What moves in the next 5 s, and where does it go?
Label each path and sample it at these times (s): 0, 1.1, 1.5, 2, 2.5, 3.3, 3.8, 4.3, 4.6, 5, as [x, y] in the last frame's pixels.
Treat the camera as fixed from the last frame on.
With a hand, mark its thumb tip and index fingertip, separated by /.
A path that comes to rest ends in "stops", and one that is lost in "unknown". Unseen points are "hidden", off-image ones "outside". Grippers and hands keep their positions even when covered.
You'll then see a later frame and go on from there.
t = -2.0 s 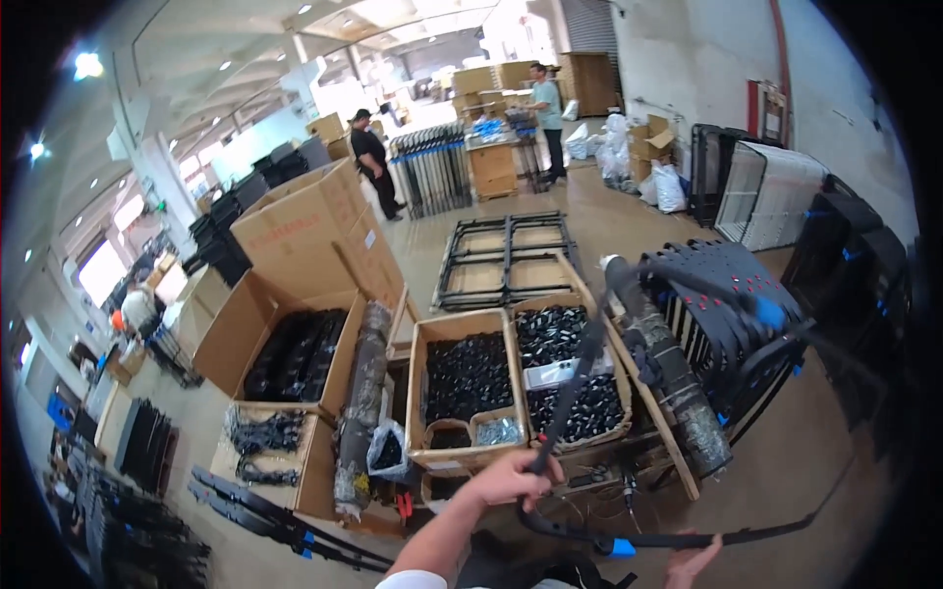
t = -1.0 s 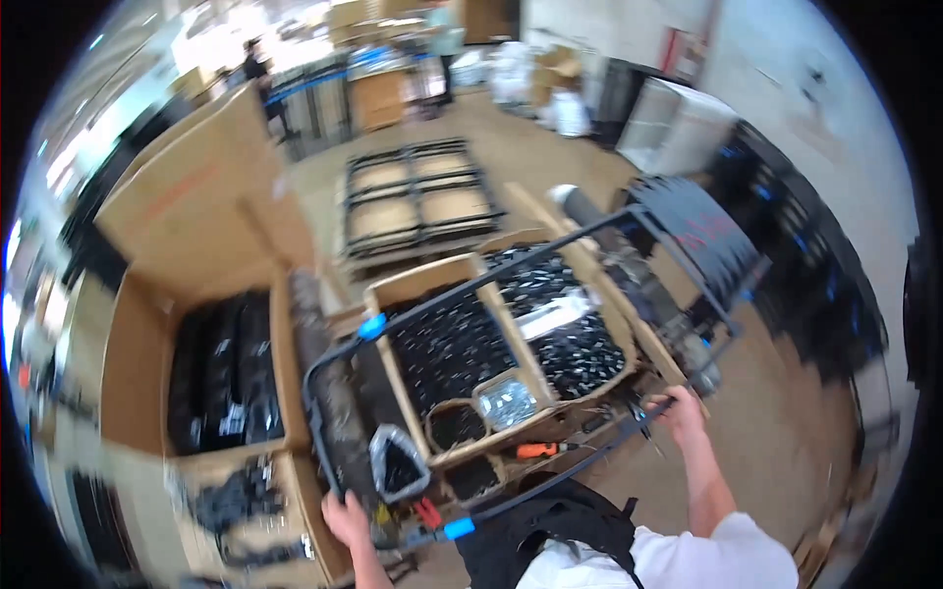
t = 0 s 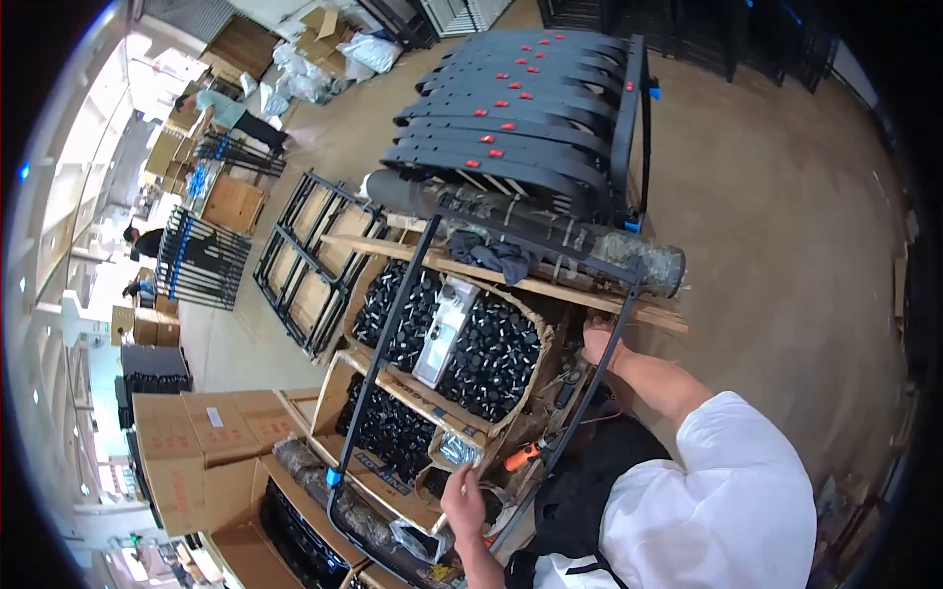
pneumatic drill: [589, 342] [667, 271] [663, 274] [671, 279] [669, 283] [668, 275] [434, 186] [401, 179] stops
left hand: [467, 476]/[466, 468] [669, 254]/[670, 248] [666, 261]/[667, 254] [677, 274]/[677, 265] [671, 273]/[674, 267] [673, 253]/[677, 252] [416, 161]/[433, 164] [384, 161]/[397, 161] stops
right hand: [593, 352]/[596, 336] [676, 295]/[685, 286] [672, 299]/[676, 276] [673, 307]/[677, 268] [676, 316]/[689, 316] [674, 313]/[686, 310] [449, 200]/[468, 204] [414, 190]/[430, 193] stops

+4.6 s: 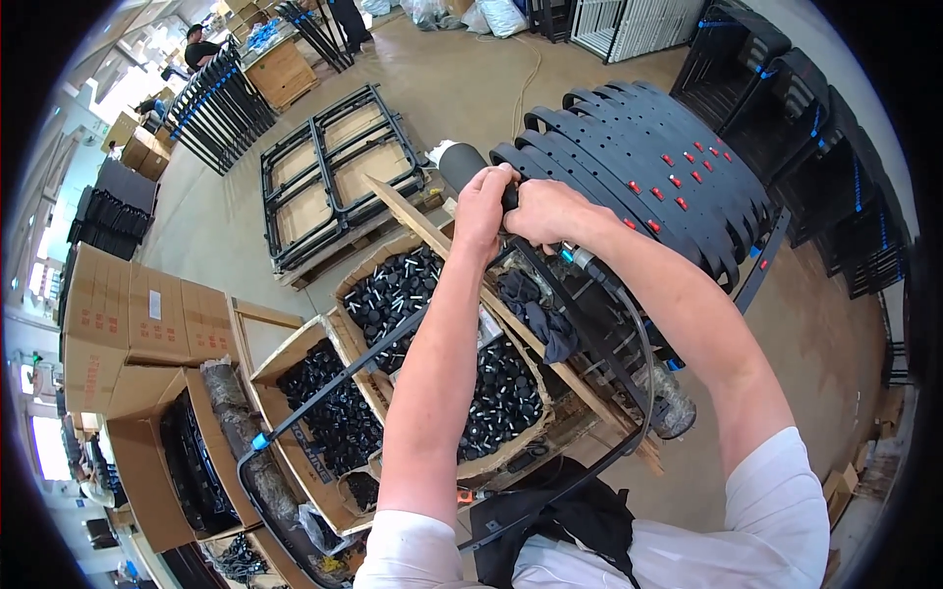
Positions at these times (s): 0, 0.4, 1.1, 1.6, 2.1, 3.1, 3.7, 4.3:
pneumatic drill: [510, 197] [509, 204] [516, 202] [409, 276] [315, 352] [318, 350] [446, 516] [477, 568]
left hand: [504, 166]/[517, 176] [502, 172]/[515, 182] [507, 174]/[522, 184] [395, 243]/[414, 251] [295, 328]/[312, 332] [298, 332]/[318, 333] [444, 508]/[453, 498] [478, 559]/[481, 553]
right hand: [521, 224]/[535, 237] [520, 227]/[533, 240] [523, 234]/[530, 239] [419, 306]/[440, 293] [324, 374]/[344, 362] [340, 375]/[348, 370] [454, 543]/[483, 530] [487, 586]/[511, 576]

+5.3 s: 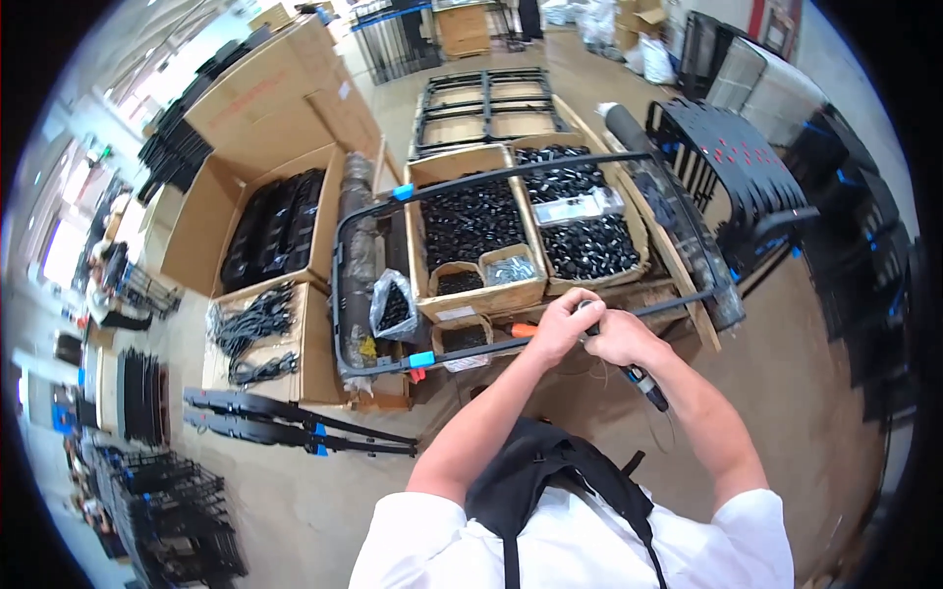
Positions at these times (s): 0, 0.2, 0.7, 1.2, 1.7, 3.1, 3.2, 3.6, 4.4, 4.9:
pneumatic drill: [591, 321] [596, 318] [569, 262] [429, 271] [421, 258] [417, 251] [416, 251] [415, 249] [414, 252] [425, 250]
left hand: [600, 307]/[600, 305] [605, 301]/[606, 302] [577, 253]/[567, 251] [429, 251]/[432, 269] [418, 241]/[419, 260] [416, 235]/[411, 254] [415, 234]/[410, 253] [416, 232]/[409, 252] [417, 241]/[408, 259] [430, 242]/[415, 256]
right hand: [595, 346]/[600, 339] [598, 343]/[603, 336] [573, 297]/[570, 277] [448, 293]/[435, 257] [432, 277]/[428, 244] [424, 273]/[423, 233] [423, 272]/[423, 231] [424, 269]/[423, 248] [426, 279]/[424, 256] [442, 279]/[442, 248]

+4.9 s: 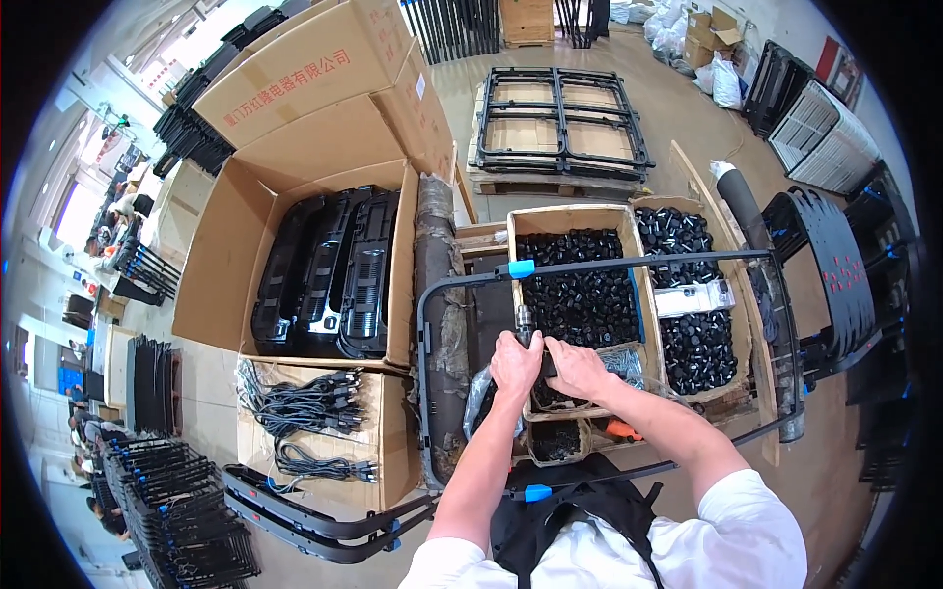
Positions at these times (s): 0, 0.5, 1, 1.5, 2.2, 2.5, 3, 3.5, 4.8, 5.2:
pneumatic drill: [530, 342] [531, 335] [532, 332] [532, 328] [536, 335] [541, 341] [557, 446] [530, 538] [524, 513] [523, 515]
left hand: [538, 333]/[514, 342] [539, 325]/[514, 333] [539, 321]/[513, 327] [540, 316]/[513, 322] [546, 325]/[519, 328] [550, 330]/[521, 333] [565, 435]/[560, 436] [534, 529]/[534, 531] [529, 501]/[520, 501] [527, 502]/[521, 501]
right hand: [550, 381]/[552, 344] [549, 373]/[552, 336] [550, 367]/[552, 326] [549, 364]/[547, 338] [554, 372]/[548, 342] [558, 377]/[554, 349] [575, 488]/[574, 455] [553, 563]/[547, 536] [540, 543]/[542, 511] [536, 548]/[537, 529]

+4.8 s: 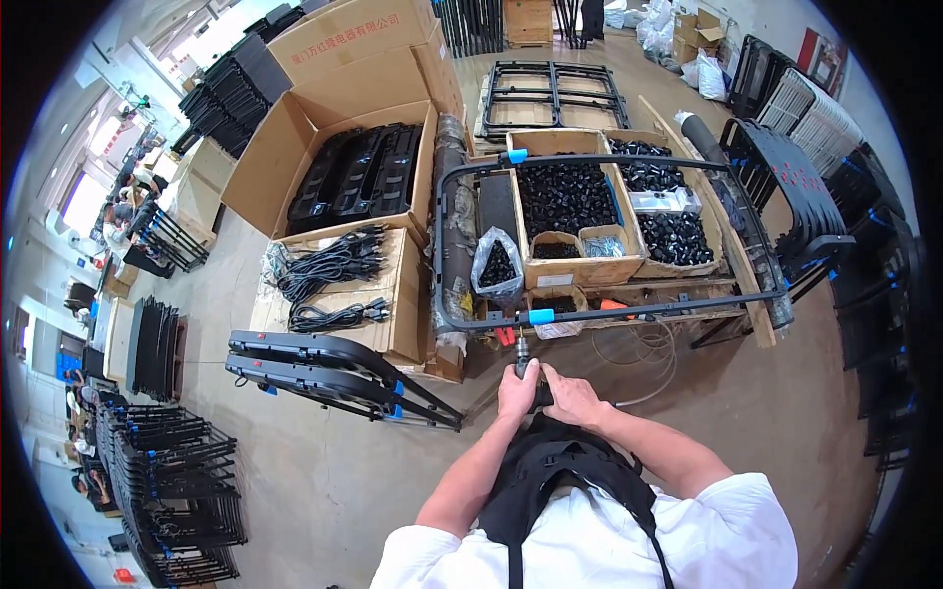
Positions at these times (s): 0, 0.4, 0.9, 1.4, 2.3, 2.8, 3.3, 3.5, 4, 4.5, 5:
pneumatic drill: [529, 377] [528, 379] [530, 384] [546, 383] [549, 383] [548, 380] [548, 373] [548, 374] [547, 380] [587, 399] [718, 319]
left hand: [533, 361]/[524, 373] [532, 364]/[525, 375] [533, 371]/[526, 381] [552, 372]/[545, 385] [551, 372]/[545, 384] [550, 367]/[542, 379] [552, 361]/[542, 372] [553, 363]/[542, 373] [556, 372]/[548, 382] [578, 394]/[571, 402] [670, 272]/[670, 267]
right hand: [547, 410]/[547, 371] [544, 414]/[543, 389] [546, 420]/[544, 395] [562, 420]/[562, 383] [565, 420]/[563, 384] [564, 415]/[565, 375] [565, 409]/[563, 375] [564, 409]/[560, 385] [567, 415]/[563, 394] [593, 434]/[595, 407] [705, 346]/[716, 332]

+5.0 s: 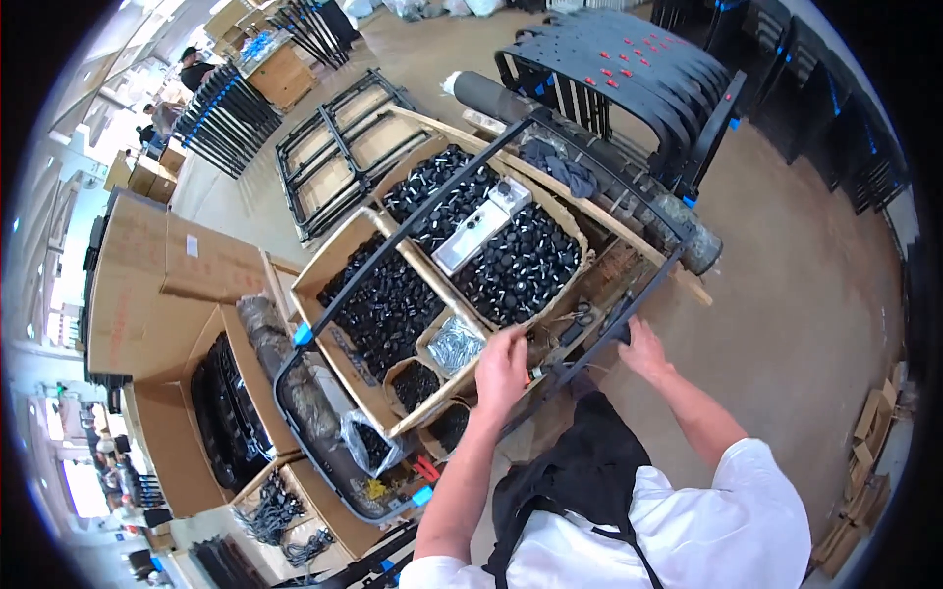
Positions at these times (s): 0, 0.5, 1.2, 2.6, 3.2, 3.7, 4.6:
pneumatic drill: [619, 321] [605, 294] [613, 299] stops
black threaded foot knob: hidden [486, 287] [486, 195] [510, 127] stops
black threaded foot knob: hidden hidden [496, 300] [689, 250] [682, 253] stops
left hand: [523, 344]/[520, 333] [498, 282]/[495, 281] [483, 195]/[485, 192] [509, 128]/[510, 120] stops
right hand: [623, 344]/[628, 316] [614, 314]/[616, 289] [502, 315]/[500, 311] [693, 264]/[690, 245] [678, 255]/[684, 244] [677, 258]/[691, 250] [696, 280]/[699, 265]

